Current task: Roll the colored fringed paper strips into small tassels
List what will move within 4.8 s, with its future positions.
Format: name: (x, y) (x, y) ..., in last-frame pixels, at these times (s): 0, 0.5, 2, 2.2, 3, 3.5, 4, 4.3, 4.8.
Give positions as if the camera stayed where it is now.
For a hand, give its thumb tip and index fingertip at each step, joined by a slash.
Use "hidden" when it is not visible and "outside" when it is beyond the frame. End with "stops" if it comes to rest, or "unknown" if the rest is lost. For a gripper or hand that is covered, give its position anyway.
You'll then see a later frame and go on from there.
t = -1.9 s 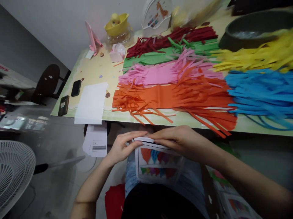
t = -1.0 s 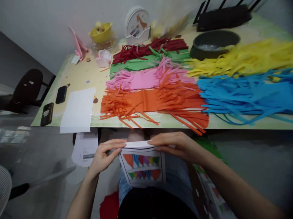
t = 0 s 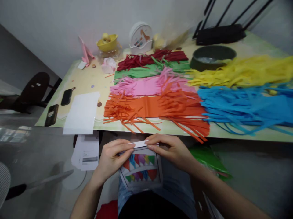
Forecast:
clear packet with tassel garland picture: (141, 165) (93, 172) (92, 151) (92, 151) (89, 159) (140, 167) (145, 169) stops
left hand: (132, 150)/(136, 146) (89, 159)/(92, 156) (96, 138)/(97, 139) (96, 138)/(97, 139) (91, 143)/(92, 142) (136, 143)/(138, 141) (137, 146)/(137, 142) (136, 147)/(134, 146) (136, 146)/(142, 145)
right hand: (149, 146)/(147, 147) (102, 139)/(100, 136) (97, 118)/(92, 116) (98, 118)/(92, 115) (96, 112)/(100, 103) (139, 143)/(137, 132) (143, 141)/(139, 132) (144, 143)/(140, 142) (156, 147)/(151, 128)

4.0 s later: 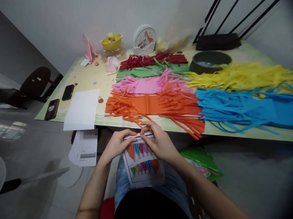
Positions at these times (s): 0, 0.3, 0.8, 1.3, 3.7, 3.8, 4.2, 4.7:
clear packet with tassel garland picture: (143, 161) (143, 160) (145, 160) (154, 148) hidden hidden hidden hidden
smartphone with labeled dark case: (52, 109) (52, 109) (52, 109) (52, 109) (68, 127) (77, 129) (90, 129) (93, 129)
left hand: (137, 139)/(137, 136) (136, 140)/(134, 139) (136, 139)/(142, 138) (148, 134)/(156, 129) (68, 130)/(72, 121) (77, 130)/(78, 123) (79, 130)/(91, 124) (85, 131)/(91, 123)
right hand: (142, 135)/(140, 126) (143, 137)/(140, 136) (155, 140)/(150, 123) (157, 148)/(156, 137) unknown

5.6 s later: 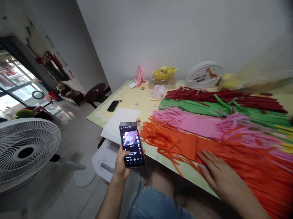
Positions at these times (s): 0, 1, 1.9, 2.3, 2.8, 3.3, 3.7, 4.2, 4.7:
smartphone with labeled dark case: (132, 145) (126, 144) (124, 142) (122, 142) (123, 143) stops
left hand: (131, 151)/(128, 137) (121, 142)/(127, 139) (118, 141)/(126, 138) (119, 144)/(121, 137) (121, 143)/(122, 138) (120, 144)/(122, 137) (121, 147)/(120, 137) (121, 147)/(120, 136) (119, 143)/(125, 139)

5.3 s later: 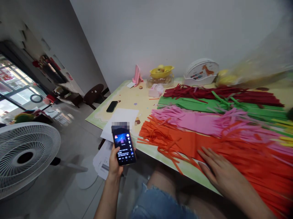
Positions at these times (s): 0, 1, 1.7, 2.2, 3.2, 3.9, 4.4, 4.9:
smartphone with labeled dark case: (124, 144) (103, 114) (104, 117) stops
orange fringed paper sheet: (196, 145) (196, 145) (194, 140) (196, 137) (182, 132) (196, 132) (220, 111) (230, 128)
left hand: (121, 147)/(121, 138) (105, 118)/(101, 116) (185, 136)/(184, 131) (188, 134)/(190, 133) (174, 117)/(177, 117) (188, 122)/(194, 123) (214, 110)/(218, 108) (220, 119)/(220, 127)
right hand: (200, 164)/(199, 153) (203, 161)/(197, 152) (212, 151)/(207, 153) (201, 153)/(192, 146) (204, 141)/(207, 121) (238, 126)/(222, 111) outside/(285, 110) outside

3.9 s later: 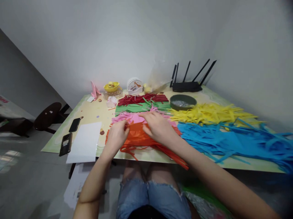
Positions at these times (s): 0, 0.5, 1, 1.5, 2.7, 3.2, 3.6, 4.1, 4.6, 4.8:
orange fringed paper sheet: (136, 131) (141, 116) (144, 126) (141, 130) (141, 129) (142, 128) (141, 128) stops
left hand: (127, 128)/(130, 128) (133, 119)/(135, 118) (127, 127)/(133, 130) (118, 136)/(132, 139) (134, 130)/(125, 135) (136, 128)/(128, 134) (133, 130)/(126, 131) (134, 132)/(126, 136) (134, 131)/(127, 138) (133, 130)/(126, 136)
right hand: (145, 125)/(138, 118) (153, 115)/(150, 115) (165, 122)/(159, 124) (165, 125)/(156, 131) (148, 126)/(156, 128) (148, 124)/(155, 124) (148, 126)/(156, 127) (151, 128)/(158, 129) (150, 129)/(156, 130) (149, 129)/(155, 130)

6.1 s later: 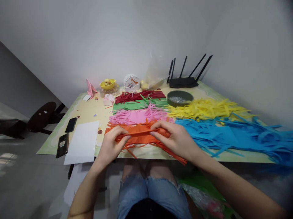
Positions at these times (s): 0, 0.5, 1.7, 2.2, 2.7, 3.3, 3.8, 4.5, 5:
orange fringed paper sheet: (139, 136) (139, 141) (139, 140) (142, 146) (144, 139) (147, 110) (143, 111) (144, 112) (138, 119)
thin silver twist tie: hidden hidden hidden hidden hidden hidden (177, 89) (163, 94) (151, 105)
left hand: (129, 137)/(129, 136) (124, 137)/(126, 140) (124, 142)/(127, 145) (141, 146)/(143, 152) (140, 140)/(146, 137) (146, 110)/(147, 110) (141, 104)/(140, 107) (143, 106)/(142, 108) (136, 113)/(136, 114)
right hand: (152, 132)/(151, 133) (152, 135)/(148, 137) (152, 138)/(147, 139) (153, 143)/(143, 149) (144, 138)/(146, 146) (147, 108)/(146, 110) (171, 88)/(172, 87) (162, 94)/(161, 95) (151, 104)/(152, 105)

